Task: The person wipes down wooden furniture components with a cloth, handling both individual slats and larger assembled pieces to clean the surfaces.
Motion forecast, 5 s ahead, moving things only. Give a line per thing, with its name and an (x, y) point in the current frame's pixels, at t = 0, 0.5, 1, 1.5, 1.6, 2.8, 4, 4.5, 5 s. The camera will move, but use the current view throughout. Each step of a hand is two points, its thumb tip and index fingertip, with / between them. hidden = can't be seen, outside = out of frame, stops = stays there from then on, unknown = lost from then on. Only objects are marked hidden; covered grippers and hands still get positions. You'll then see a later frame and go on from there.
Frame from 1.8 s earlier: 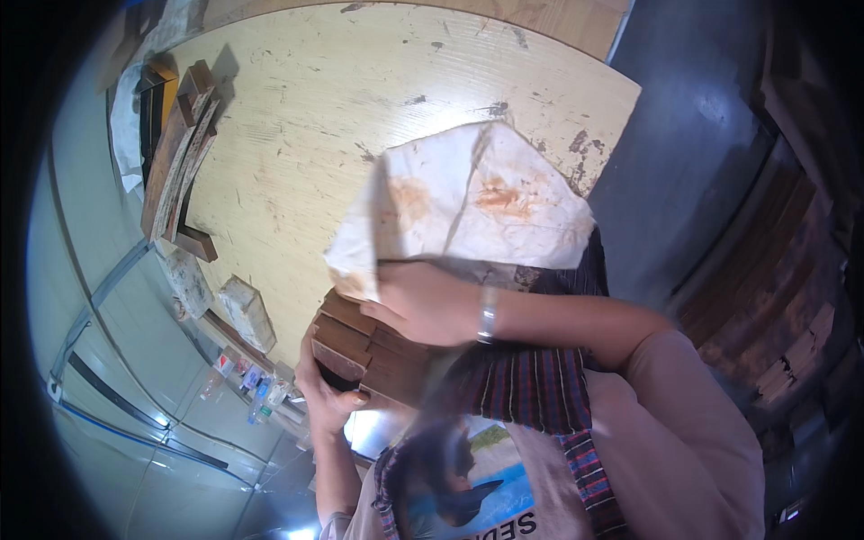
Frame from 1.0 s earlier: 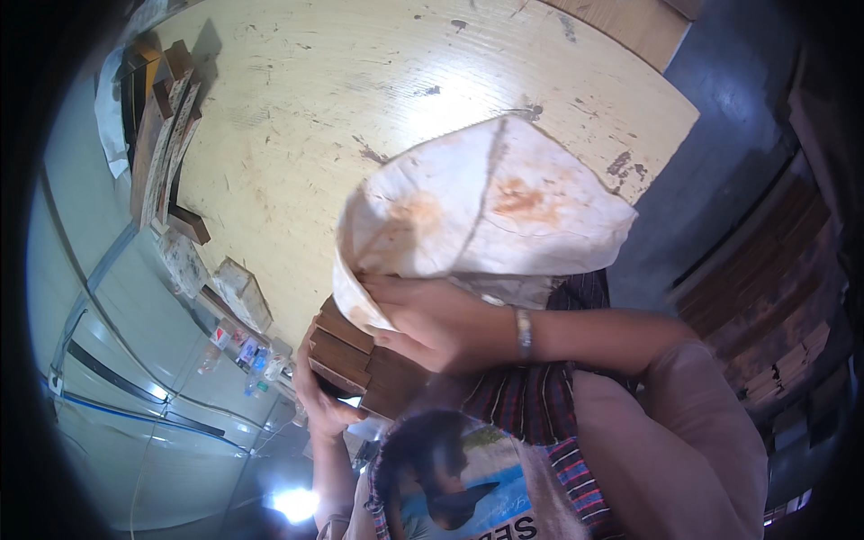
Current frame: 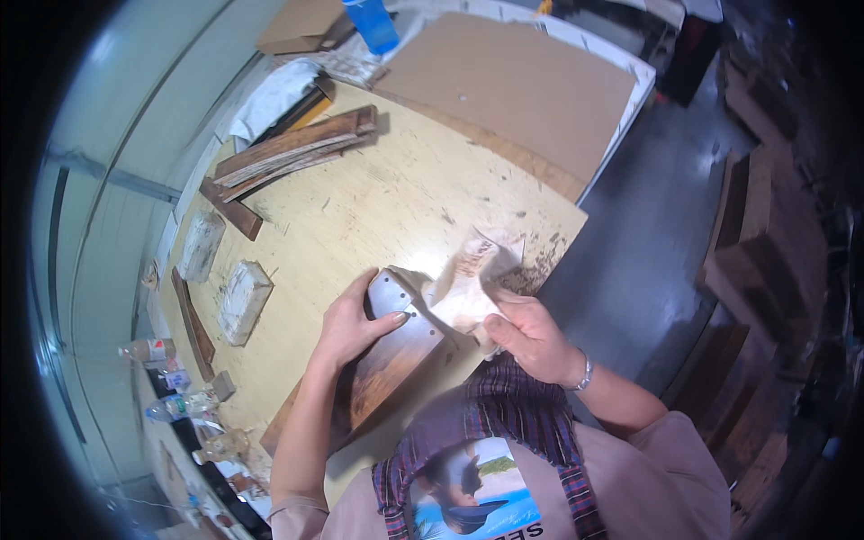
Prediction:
stained white cloth: (473, 286) (358, 415) (255, 461) (262, 449) stops
stack of brown wooden slats: (371, 367) (290, 439) (381, 343) (359, 377) (359, 379) (398, 434) (415, 440) (412, 440) (397, 436)
left hand: (403, 326)/(369, 269) (320, 460)/(306, 408) (239, 474)/(224, 474) (289, 437)/(307, 420) (292, 441)/(307, 424) (383, 517)/(395, 501) (411, 515)/(422, 499) (402, 514)/(412, 499) (402, 512)/(410, 497)
right hand: (480, 325)/(464, 327) (380, 391)/(371, 383) (428, 224)/(430, 241) (442, 227)/(431, 251) (441, 229)/(429, 254) (370, 278)/(382, 299) (369, 277)/(387, 303) (357, 285)/(380, 303) (328, 282)/(350, 298)

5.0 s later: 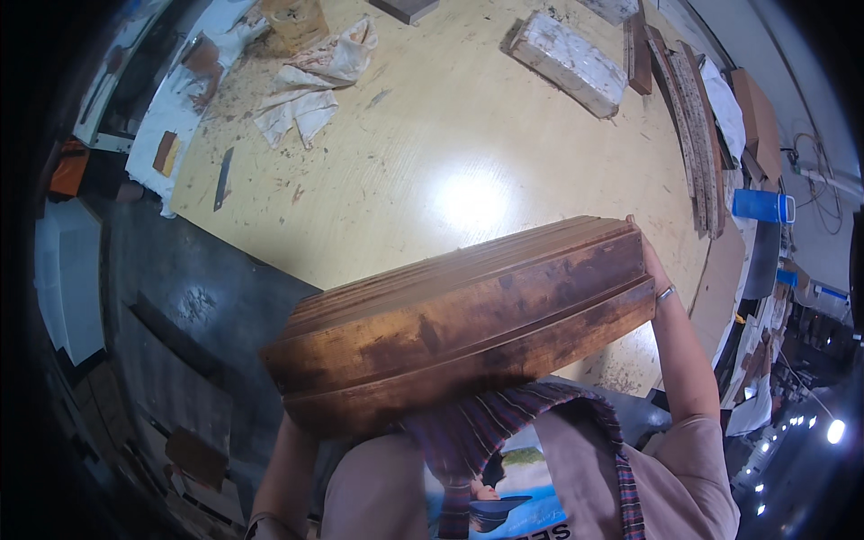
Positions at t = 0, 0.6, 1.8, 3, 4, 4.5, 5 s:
stack of brown wooden slats: (466, 327) (455, 312) (458, 325) (446, 336) (461, 306) (475, 299) (459, 306)
left hand: (303, 342)/(330, 339) (307, 280)/(343, 235) (414, 261)/(456, 238) (379, 331)/(428, 278) (271, 327)/(305, 315) (269, 323)/(307, 308) (213, 218)/(214, 210)
right hand: (629, 215)/(603, 230) (579, 355)/(548, 336) (536, 386)/(518, 340) (506, 386)/(485, 337) (624, 234)/(601, 235) (616, 213)/(593, 216) (623, 224)/(606, 212)

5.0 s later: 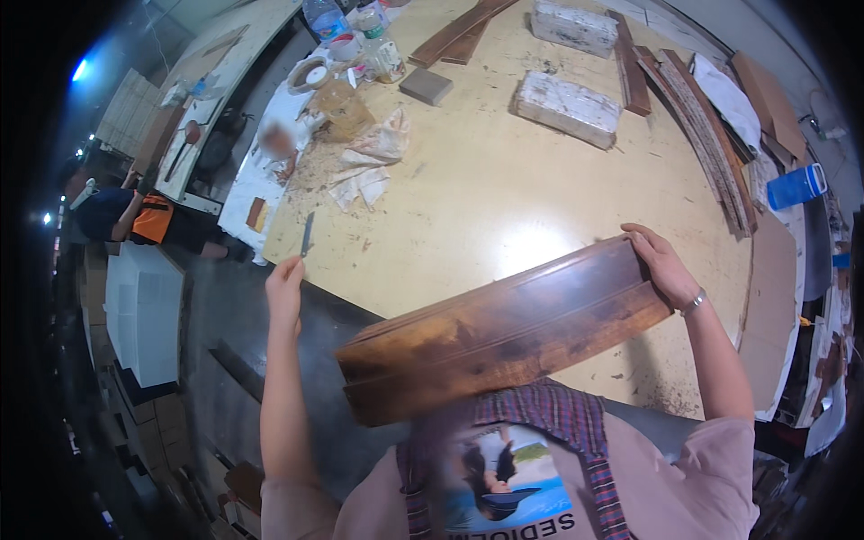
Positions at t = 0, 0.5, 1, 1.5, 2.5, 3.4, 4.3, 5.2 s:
stack of brown wooden slats: (502, 331) (529, 317) (537, 318) (551, 313) (521, 316) (508, 336) (500, 339) (497, 339)
yellow and brown sanding sponge: (257, 213) (251, 217) (338, 160) (627, 216) (375, 236) (284, 201) stops
left hand: (301, 265)/(302, 260) (258, 229)/(246, 222) (320, 180)/(316, 158) (594, 228)/(603, 197) (354, 254)/(370, 226) (344, 336)/(375, 337) (354, 338)/(384, 330) (377, 351)/(373, 350)
right hand: (633, 235)/(622, 230) (630, 239)/(619, 234) (625, 238)/(613, 235) (628, 231)/(607, 233) (636, 238)/(616, 235) (633, 255)/(617, 263) (641, 248)/(627, 258) (665, 237)/(640, 253)

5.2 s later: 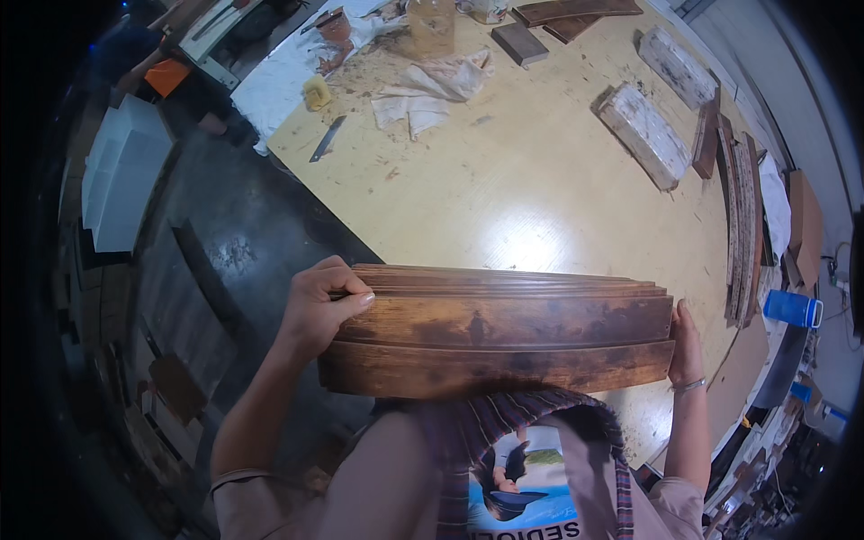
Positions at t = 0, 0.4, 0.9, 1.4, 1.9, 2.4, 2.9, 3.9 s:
stained white cloth: (427, 92) (427, 92) (427, 92) (427, 92) (427, 92) (451, 92) (461, 301) (498, 159)
stack of brown wooden slats: (499, 331) (501, 337) (498, 338) (487, 344) (488, 343) (489, 333) (484, 352) (499, 334)
left hand: (367, 300)/(362, 297) (365, 292)/(355, 296) (381, 291)/(364, 288) (406, 335)/(447, 281) (405, 304)/(442, 282) (437, 104)/(458, 79) (451, 282)/(462, 298) (559, 279)/(567, 264)
right hand: (682, 298)/(652, 300) (680, 315)/(654, 311) (589, 375)/(568, 360) (538, 387)/(523, 350) (538, 381)/(526, 346) (552, 397)/(543, 362) (540, 377)/(539, 369) (584, 402)/(576, 371)

